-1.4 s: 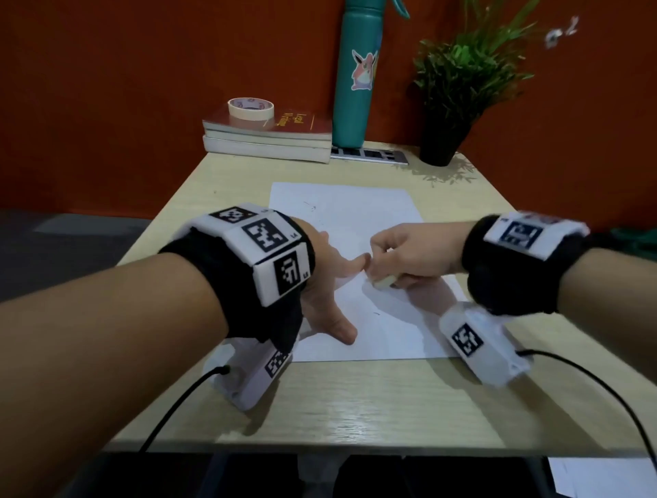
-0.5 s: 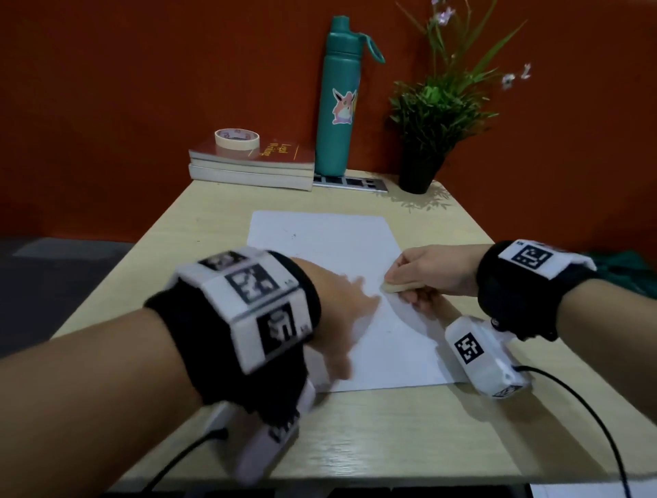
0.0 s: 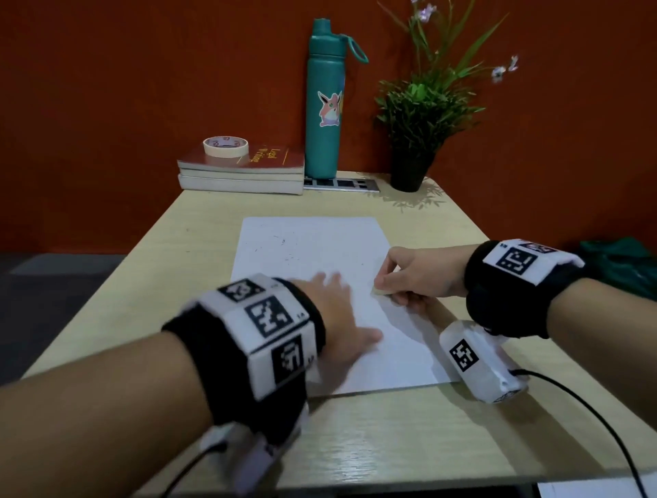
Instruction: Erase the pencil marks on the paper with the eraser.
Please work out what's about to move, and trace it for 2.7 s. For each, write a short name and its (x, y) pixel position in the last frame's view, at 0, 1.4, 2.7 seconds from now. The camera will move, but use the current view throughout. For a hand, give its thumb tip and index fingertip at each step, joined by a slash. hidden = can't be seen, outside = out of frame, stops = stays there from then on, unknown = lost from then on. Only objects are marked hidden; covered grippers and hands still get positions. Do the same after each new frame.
small white eraser: (381, 292) hidden (371, 276)
left hand: (385, 346)/(364, 285) (363, 368)/(343, 281) (338, 335)/(311, 281)
right hand: (374, 284)/(387, 293) (352, 309)/(369, 307) (364, 267)/(382, 284)

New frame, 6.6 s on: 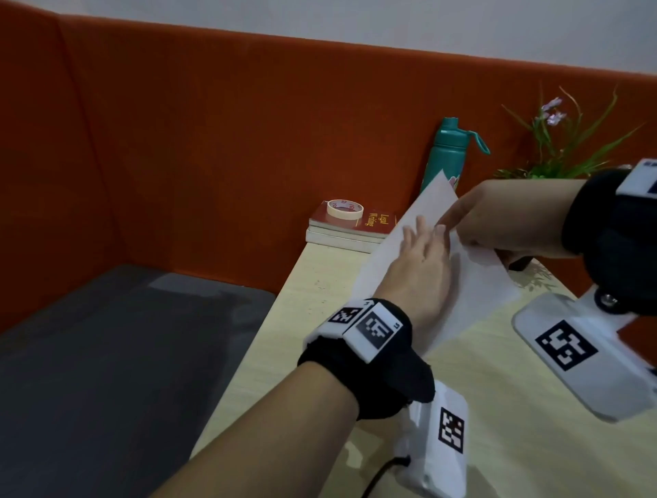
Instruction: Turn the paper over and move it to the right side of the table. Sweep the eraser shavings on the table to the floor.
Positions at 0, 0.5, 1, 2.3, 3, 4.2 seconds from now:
white sheet of paper: (457, 269) (436, 265) (424, 253) (515, 349) stops
dark eraser shavings: hidden hidden hidden hidden (320, 288) (315, 328)
right hand: (460, 225)/(447, 229) (439, 225)/(428, 227) (460, 218)/(428, 216) (536, 222)/(519, 239) (337, 303)/(338, 280) (309, 306)/(300, 272)

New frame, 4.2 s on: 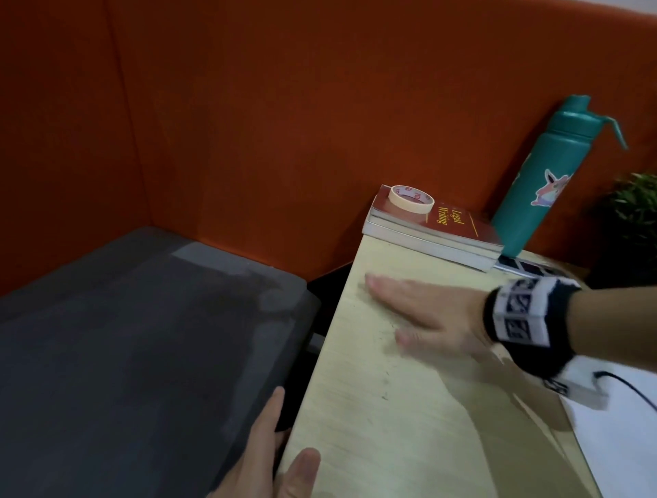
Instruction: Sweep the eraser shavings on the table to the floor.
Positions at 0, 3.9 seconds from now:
dark eraser shavings: (388, 359) (399, 435)
right hand: (389, 333)/(367, 277) outside/(396, 383)

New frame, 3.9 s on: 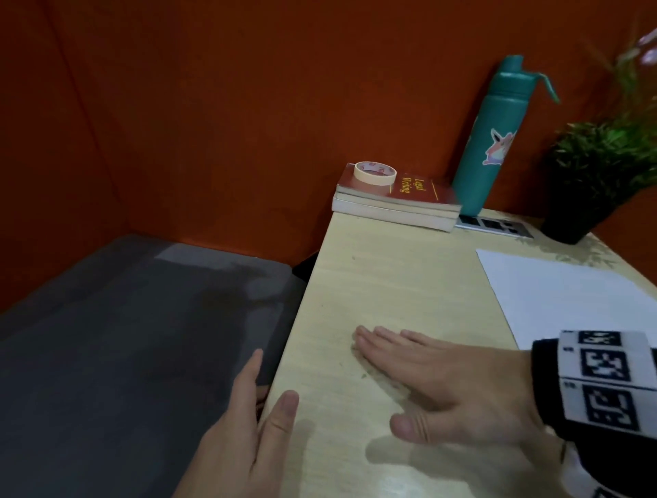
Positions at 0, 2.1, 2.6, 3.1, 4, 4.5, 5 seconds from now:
dark eraser shavings: (361, 368) hidden (360, 411) hidden hidden hidden hidden

